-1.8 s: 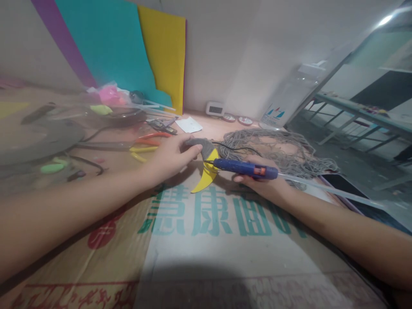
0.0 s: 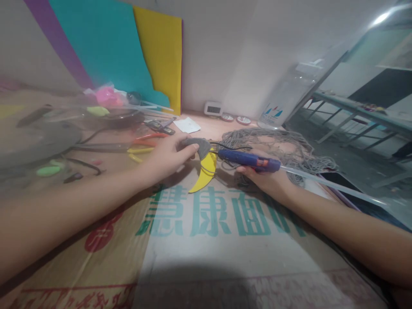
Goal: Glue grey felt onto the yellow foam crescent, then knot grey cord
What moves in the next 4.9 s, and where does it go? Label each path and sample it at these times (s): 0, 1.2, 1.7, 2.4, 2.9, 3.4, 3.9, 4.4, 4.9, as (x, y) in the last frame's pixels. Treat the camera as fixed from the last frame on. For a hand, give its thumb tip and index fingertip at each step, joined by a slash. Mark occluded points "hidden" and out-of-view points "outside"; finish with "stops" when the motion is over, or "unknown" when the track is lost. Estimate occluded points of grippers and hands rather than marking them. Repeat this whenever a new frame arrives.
yellow and grey foam crescent: (206, 166) (208, 166) (209, 167) (209, 166) (210, 163) (210, 162) (205, 153) (206, 156) (208, 163)
blue hot glue gun: (251, 161) (270, 136) (270, 60) (204, 116) stops
left hand: (200, 147)/(195, 151) (200, 147)/(195, 153) (201, 150)/(199, 155) (201, 148)/(195, 153) (200, 146)/(199, 149) (198, 143)/(198, 145) (191, 134)/(188, 141) (193, 138)/(190, 145) (197, 144)/(195, 147)
right hand: (236, 166)/(244, 167) (255, 141)/(251, 160) (246, 84)/(242, 96) (203, 125)/(207, 124) (232, 131)/(229, 128) (224, 152)/(220, 147) (223, 167)/(220, 168) (236, 155)/(228, 147) (223, 160)/(224, 164)

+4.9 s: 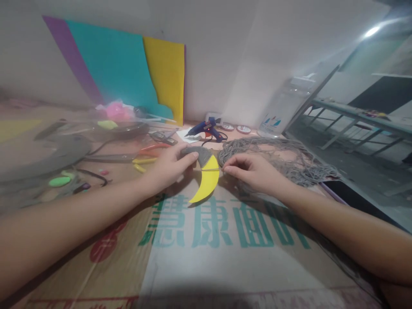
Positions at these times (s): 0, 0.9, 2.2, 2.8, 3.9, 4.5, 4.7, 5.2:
yellow and grey foam crescent: (209, 173) (211, 183) (214, 188) (213, 191) (216, 188) (212, 185) stops
grey cord: (267, 160) (270, 163) stops
left hand: (198, 155)/(197, 158) (204, 166)/(199, 171) (207, 170)/(203, 174) (208, 174)/(201, 178) (215, 189)/(219, 163) (211, 179)/(214, 161) (210, 178)/(213, 159) (213, 181)/(214, 159)
right hand: (223, 169)/(224, 174) (223, 167)/(224, 170) (231, 161)/(221, 154) (223, 170)/(218, 170) (220, 173)/(225, 180) (221, 176)/(218, 175) (222, 176)/(221, 178) (221, 177)/(220, 180)

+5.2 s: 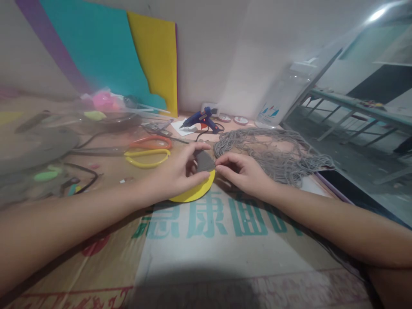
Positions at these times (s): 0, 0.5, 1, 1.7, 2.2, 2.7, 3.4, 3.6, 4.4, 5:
yellow and grey foam crescent: (205, 177) (205, 177) (208, 175) (207, 174) (207, 174) (207, 176) (207, 174) (209, 173) (211, 173) (212, 171)
left hand: (208, 173)/(209, 150) (206, 173)/(209, 154) (209, 166)/(207, 142) (208, 168)/(196, 175) (210, 168)/(198, 175) (210, 172)/(193, 179) (211, 173)/(196, 175) (211, 172)/(194, 176) (211, 173)/(200, 179) (202, 153)/(201, 160)
right hand: (216, 168)/(215, 171) (216, 170)/(213, 171) (217, 164)/(218, 168) (216, 166)/(216, 170) (215, 169)/(215, 168) (214, 171)/(217, 172) (215, 167)/(218, 170) (215, 165)/(219, 170) (221, 159)/(221, 166) (222, 156)/(224, 165)

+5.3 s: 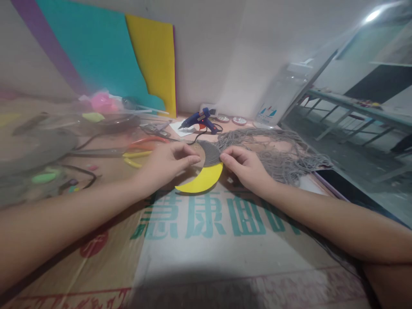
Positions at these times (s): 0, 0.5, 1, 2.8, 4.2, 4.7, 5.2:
yellow and grey foam crescent: (210, 170) (210, 172) (208, 172) (208, 171) (209, 171) (208, 173) (202, 171)
left hand: (201, 158)/(195, 162) (209, 167)/(200, 171) (204, 158)/(195, 174) (201, 157)/(198, 163) (182, 153)/(181, 157) (202, 156)/(199, 163) (201, 154)/(201, 157)
right hand: (219, 156)/(222, 164) (218, 159)/(220, 167) (216, 161)/(220, 168) (218, 158)/(221, 166) (219, 158)/(222, 164) (216, 161)/(219, 168) (215, 165)/(214, 168)

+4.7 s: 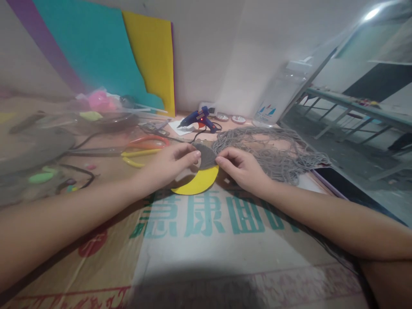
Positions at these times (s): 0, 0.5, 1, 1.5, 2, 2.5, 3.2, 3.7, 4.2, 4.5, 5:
yellow and grey foam crescent: (207, 172) (201, 170) (201, 168) (203, 166) (204, 155) (210, 142) (209, 155) (209, 154) (210, 154) (210, 154) (203, 147)
blue hot glue gun: (198, 118) (198, 118) (198, 118) (198, 118) (198, 118) (198, 118) (198, 118) (198, 118) (201, 110) (203, 105) (234, 81)
grey cord: (265, 152) (265, 152) (266, 152) (267, 151) (267, 150) (265, 150) (263, 160) (257, 147) stops
left hand: (201, 155)/(198, 162) (201, 153)/(200, 156) (199, 150)/(199, 152) (201, 150)/(197, 151) (206, 158)/(198, 167) (193, 147)/(189, 157) (190, 150)/(188, 157) (193, 152)/(189, 159) (194, 151)/(192, 158) (195, 150)/(193, 157) (188, 142)/(188, 150)
right hand: (215, 160)/(218, 167) (214, 164)/(213, 166) (213, 164)/(211, 167) (213, 165)/(217, 170) (221, 162)/(220, 166) (210, 192)/(212, 186) (240, 129)/(248, 139) (209, 125)/(210, 118) unknown

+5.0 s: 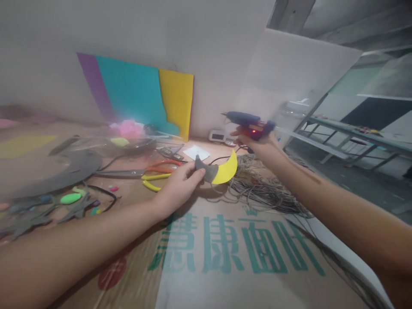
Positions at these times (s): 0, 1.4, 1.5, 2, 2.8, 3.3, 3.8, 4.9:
blue hot glue gun: (249, 124) (254, 193) (254, 194) (253, 194) (254, 193) (255, 193) stops
right hand: (239, 134)/(235, 131) (240, 198)/(246, 195) (240, 198)/(246, 196) (241, 197)/(247, 195) stops

